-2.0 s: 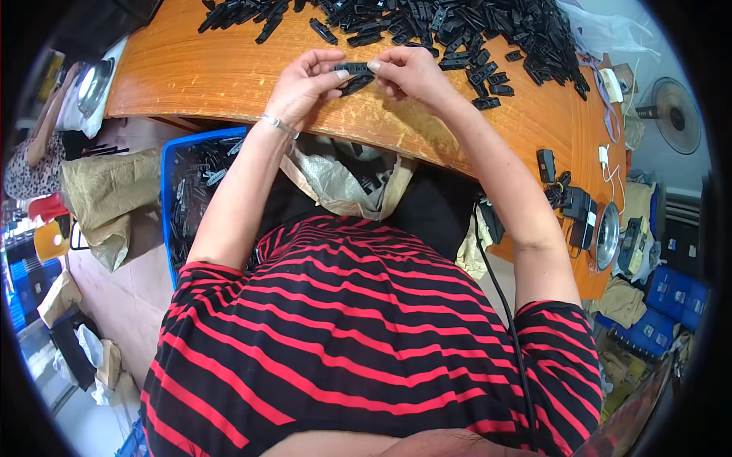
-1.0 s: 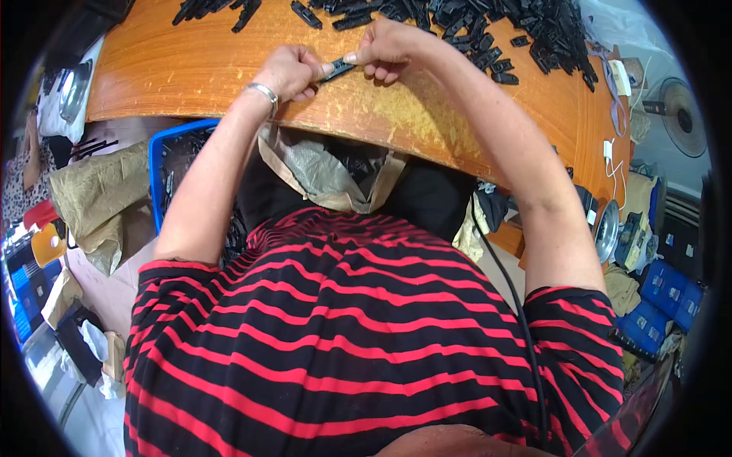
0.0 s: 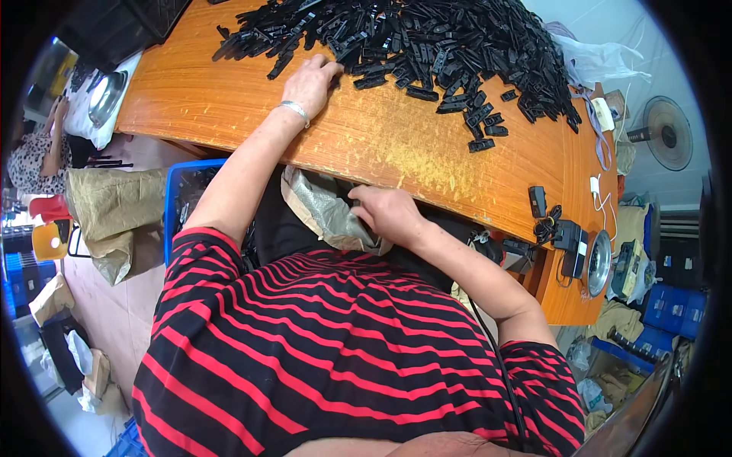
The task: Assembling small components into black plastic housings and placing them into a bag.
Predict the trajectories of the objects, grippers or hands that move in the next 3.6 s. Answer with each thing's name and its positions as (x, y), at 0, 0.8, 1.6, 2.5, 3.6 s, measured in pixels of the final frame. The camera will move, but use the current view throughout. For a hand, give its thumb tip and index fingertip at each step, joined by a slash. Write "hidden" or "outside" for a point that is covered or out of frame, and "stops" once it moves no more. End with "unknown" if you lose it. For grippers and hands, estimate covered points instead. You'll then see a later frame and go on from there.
black plastic insert: (334, 77) (342, 106) (355, 121) (353, 153) hidden
black plastic housing: (369, 82) (350, 127) (354, 128) (352, 158) hidden
black plastic housing: (422, 94) (422, 94) (422, 94) (422, 94) (367, 98)
left hand: (327, 82)/(339, 66) (339, 103)/(343, 97) (344, 113)/(339, 114) (344, 137)/(333, 138) (326, 93)/(320, 85)
right hand: (356, 208)/(357, 194) (359, 131)/(362, 124) (365, 116)/(373, 121) (366, 157)/(379, 150) (368, 103)/(377, 92)

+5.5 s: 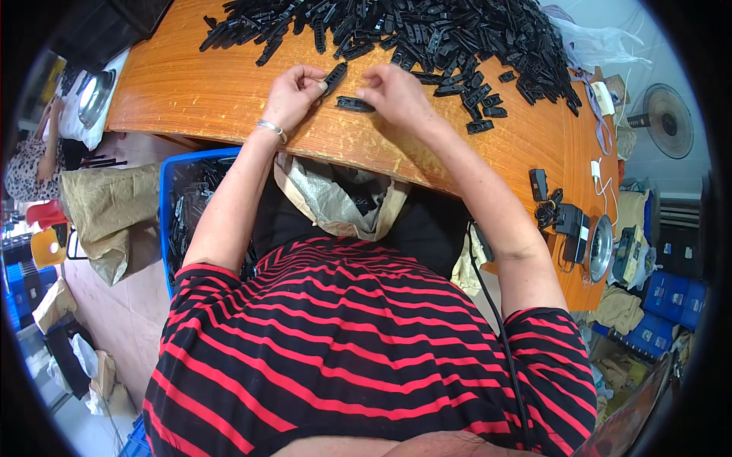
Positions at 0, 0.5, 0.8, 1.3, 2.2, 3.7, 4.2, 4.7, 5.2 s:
black plastic insert: (333, 80) (349, 60) (354, 69) (353, 95) (359, 102) hidden hidden hidden hidden
black plastic insert: (319, 38) (319, 38) (319, 38) (319, 38) (319, 38) (335, 59) (344, 69) (355, 79) (357, 87)
black plastic housing: hidden hidden hidden hidden hidden (346, 79) (352, 93) stops
left hand: (324, 84)/(323, 76) (350, 74)/(346, 70) (345, 71)/(343, 68) (347, 83)/(344, 84) (353, 95)/(339, 95) (322, 65)/(314, 62) (338, 78)/(331, 85) (342, 68)/(333, 57) (344, 78)/(343, 75)
right hand: (358, 95)/(367, 79) (349, 78)/(354, 62) (364, 74)/(355, 68) (361, 93)/(376, 100) (363, 101)/(381, 106) (354, 87)/(359, 76) (345, 98)/(356, 70) (363, 84)/(356, 74) (368, 84)/(371, 89)

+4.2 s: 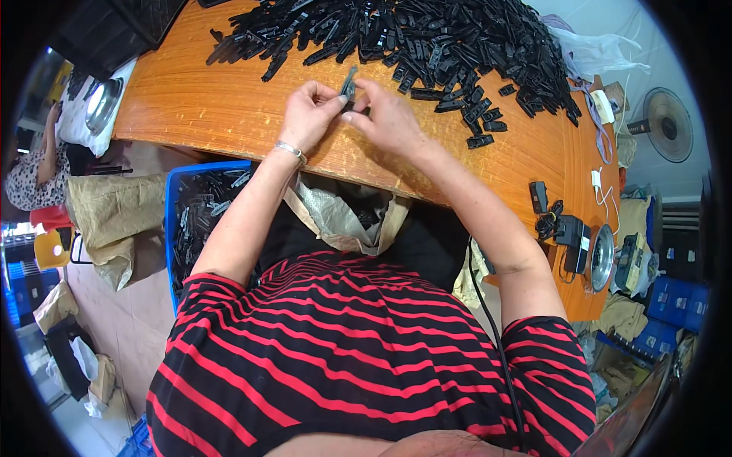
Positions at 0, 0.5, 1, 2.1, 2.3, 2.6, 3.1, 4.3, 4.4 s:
black plastic insert: (348, 85) (359, 96) (361, 103) (355, 102) (355, 102) (355, 91) (357, 97) (356, 104) (355, 105)
left hand: (342, 93)/(335, 100) (346, 84)/(337, 72) (348, 93)/(347, 90) (348, 93)/(343, 96) (348, 93)/(343, 95) (347, 81)/(340, 82) (350, 88)/(344, 90) (348, 98)/(338, 101) (348, 98)/(338, 101)
right hand: (349, 113)/(360, 86) (366, 100)/(360, 89) (372, 99)/(374, 104) (362, 100)/(368, 103) (362, 100)/(368, 103) (362, 85)/(368, 88) (364, 92)/(371, 96) (362, 99)/(370, 104) (361, 99)/(370, 103)

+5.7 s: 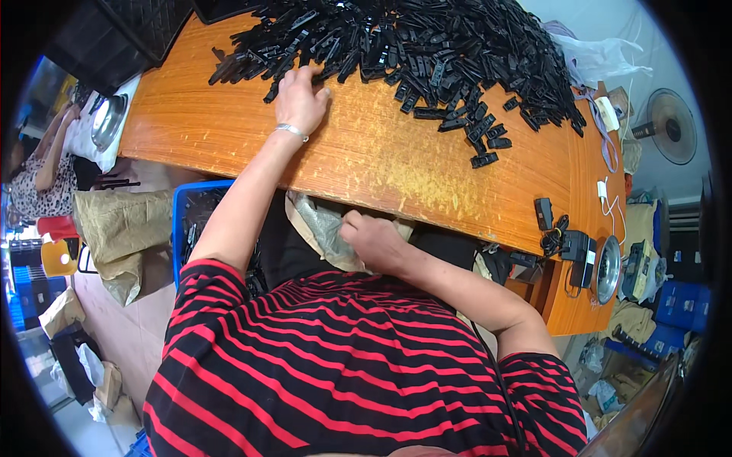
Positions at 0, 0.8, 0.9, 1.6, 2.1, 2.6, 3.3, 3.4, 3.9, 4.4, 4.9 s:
black plastic insert: hidden (341, 94) (338, 96) (341, 103) (311, 108) (311, 108) (311, 108) (311, 108) (311, 108) (310, 110) (314, 125)
black plastic housing: (430, 113) (420, 112) (414, 115) (385, 125) (385, 125) (385, 125) (385, 125) (385, 125) (385, 125) (372, 132) (351, 145)
left hand: (325, 88)/(316, 71) (340, 102)/(344, 82) (336, 107)/(341, 86) (342, 114)/(341, 88) (258, 260)/(261, 258) (293, 302)/(294, 298) (304, 269)/(308, 270) (301, 263)/(305, 263) (267, 251)/(271, 247) (297, 121)/(302, 104) (309, 130)/(304, 118)
right hand: (351, 238)/(351, 234) (424, 117)/(426, 108) (420, 120)/(422, 111) (458, 113)/(467, 104) (411, 113)/(416, 100) (419, 109)/(421, 102) (428, 128)/(428, 117) (428, 124)/(428, 114) (415, 101)/(416, 95) (386, 132)/(387, 126) (358, 145)/(360, 137)

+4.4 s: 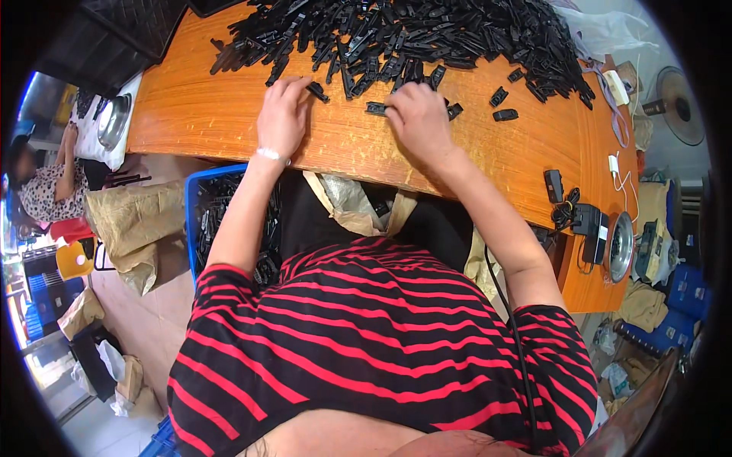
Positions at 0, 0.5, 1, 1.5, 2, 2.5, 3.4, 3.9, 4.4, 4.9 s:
black plastic insert: (316, 90) (321, 104) (366, 110) (364, 116) (360, 108) (359, 106) (359, 198) hidden hidden hidden
black plastic housing: (379, 109) (358, 123) (363, 120) (364, 123) (360, 113) (359, 113) (360, 203) hidden hidden hidden
black plastic insert: hidden hidden hidden hidden hidden hidden (360, 86) (348, 93) (358, 110) (363, 127)
black plastic housing: hidden (417, 105) (417, 105) (417, 105) (417, 105) (417, 105) (417, 105) (409, 102) (367, 134) (361, 135)
left hand: (303, 101)/(308, 85) (316, 109)/(310, 99) (353, 106)/(350, 103) (355, 114)/(344, 115) (356, 105)/(339, 109) (354, 101)/(339, 103) (351, 79)/(339, 81) (343, 100)/(335, 93) (356, 118)/(353, 93) (354, 116)/(349, 116)
right hand: (392, 108)/(393, 102) (365, 122)/(366, 114) (378, 106)/(383, 110) (371, 113)/(385, 118) (371, 109)/(382, 114) (375, 103)/(381, 108) (367, 205)/(373, 193) (410, 117)/(416, 107) (375, 102)/(379, 98) (373, 127)/(379, 132)

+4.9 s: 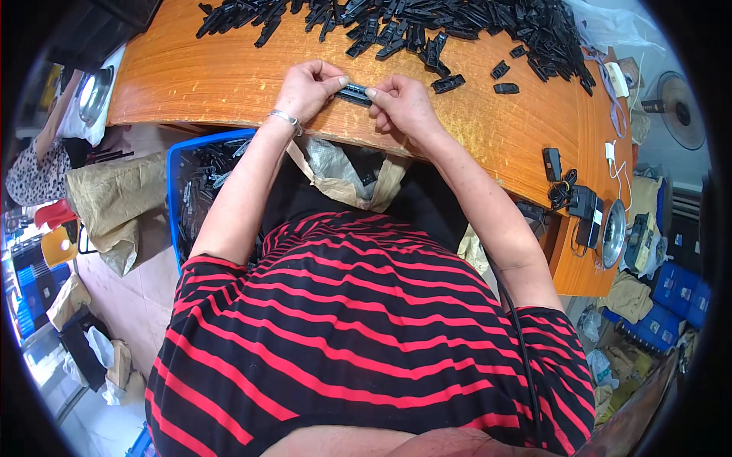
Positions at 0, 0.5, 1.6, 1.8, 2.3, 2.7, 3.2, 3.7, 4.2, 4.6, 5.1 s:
black plastic insert: hidden hidden (318, 47) (310, 64) (344, 59) (380, 63) (364, 73) (360, 76) (361, 80) hidden hidden
black plastic housing: hidden hidden (354, 52) (335, 72) (350, 75) (363, 79) (363, 82) (363, 85) (363, 87) hidden hidden
black plastic insert: hidden hidden (302, 32) (302, 32) (302, 32) (302, 32) (302, 32) (302, 32) (302, 32) (302, 32) (331, 43)
left hand: (346, 79)/(341, 78) (346, 83)/(337, 83) (306, 53)/(298, 49) (295, 70)/(288, 71) (347, 84)/(336, 68) (359, 86)/(349, 66) (354, 73)/(356, 62) (353, 70)/(347, 72) (354, 77)/(344, 77) (333, 101)/(331, 95) (325, 44)/(330, 35)
right hand: (367, 90)/(372, 96) (363, 95)/(376, 96) (358, 55)/(361, 46) (344, 72)/(344, 61) (357, 65)/(354, 56) (393, 62)/(392, 64) (375, 68)/(374, 68) (365, 74)/(381, 75) (368, 82)/(383, 77) (353, 166)/(359, 161) (392, 60)/(390, 51)

